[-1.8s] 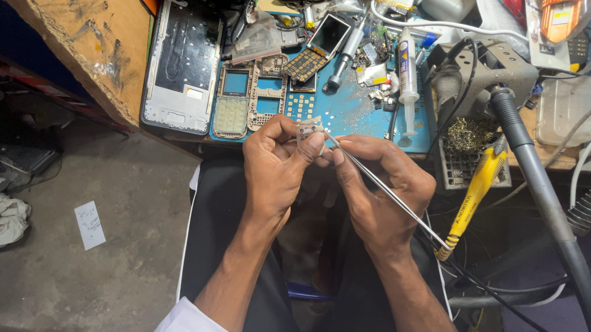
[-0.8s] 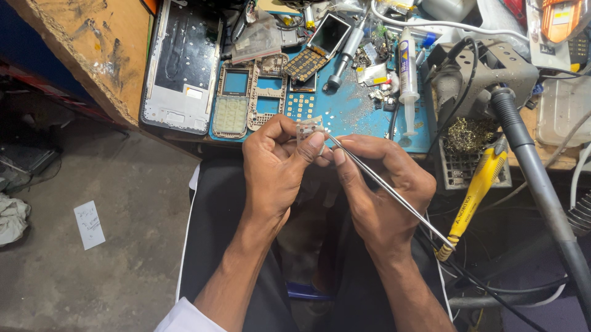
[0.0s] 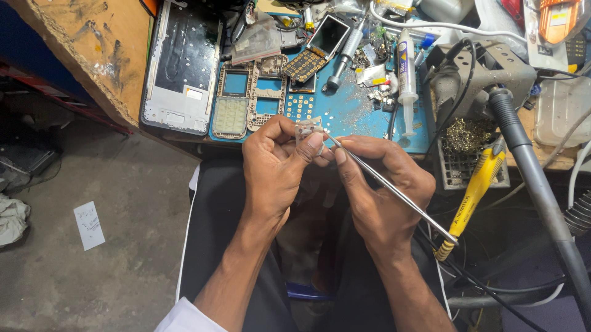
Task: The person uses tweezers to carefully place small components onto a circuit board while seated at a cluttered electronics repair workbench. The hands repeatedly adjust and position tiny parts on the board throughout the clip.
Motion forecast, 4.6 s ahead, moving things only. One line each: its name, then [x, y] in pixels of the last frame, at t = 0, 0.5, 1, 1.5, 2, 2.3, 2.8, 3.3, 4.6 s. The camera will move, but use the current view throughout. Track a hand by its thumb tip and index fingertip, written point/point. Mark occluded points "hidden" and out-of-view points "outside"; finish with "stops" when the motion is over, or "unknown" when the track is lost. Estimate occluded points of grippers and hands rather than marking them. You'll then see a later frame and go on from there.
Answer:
small white keypad membrane: [308, 131] [308, 131] [309, 132] [305, 131] [303, 131] [303, 130] [303, 129] [303, 129] [319, 139]
long metal tweezers: [390, 187] [390, 186] [390, 187] [401, 186] [383, 191] [375, 186] [381, 190] [382, 186] [395, 186]
left hand: [322, 135]/[314, 138] [321, 136]/[313, 139] [322, 135]/[313, 141] [316, 132]/[308, 137] [314, 131]/[307, 135] [315, 132]/[306, 135] [314, 130]/[308, 133] [312, 128]/[308, 132] [327, 139]/[327, 138]
right hand: [341, 151]/[347, 140] [340, 153]/[347, 141] [340, 152]/[346, 141] [348, 149]/[357, 139] [338, 151]/[347, 141] [337, 153]/[346, 143] [336, 153]/[348, 144] [340, 152]/[349, 143] [348, 147]/[364, 136]

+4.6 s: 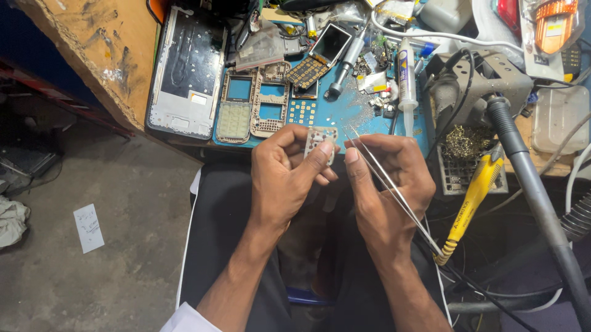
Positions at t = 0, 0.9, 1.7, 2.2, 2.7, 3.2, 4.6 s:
left hand: [328, 144]/[328, 143] [340, 155]/[344, 154] [337, 152]/[342, 152] [332, 144]/[338, 144] [326, 142]/[329, 143] [331, 145]/[319, 155] [327, 138]/[331, 140]

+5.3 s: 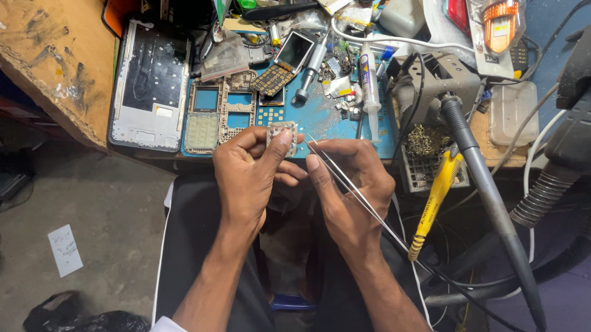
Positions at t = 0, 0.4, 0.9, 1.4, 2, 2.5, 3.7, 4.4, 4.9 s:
small white keypad membrane: [282, 137] [283, 137] [286, 139] [292, 146] [292, 144] stops
long metal tweezers: [359, 196] [358, 196] [355, 196] [356, 194] [358, 192] [361, 194] [352, 199] [348, 200] [347, 200]
left hand: [285, 135]/[290, 137] [286, 134]/[292, 135] [288, 135]/[294, 137] [295, 140]/[301, 140] [298, 143]/[300, 145] stops

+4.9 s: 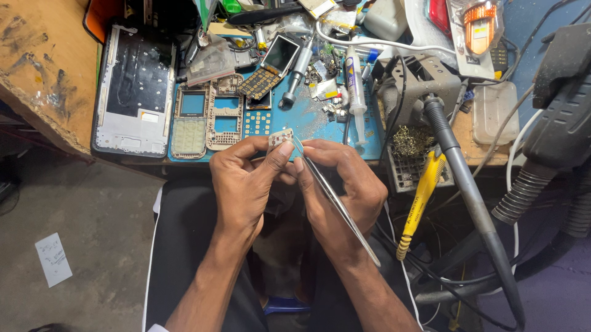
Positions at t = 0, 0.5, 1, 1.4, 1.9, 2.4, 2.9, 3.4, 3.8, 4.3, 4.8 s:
left hand: [289, 147]/[288, 147] [281, 143]/[288, 146] [275, 138]/[283, 147] [275, 139]/[279, 139] [277, 145]/[284, 142] [278, 146]/[282, 146] stops

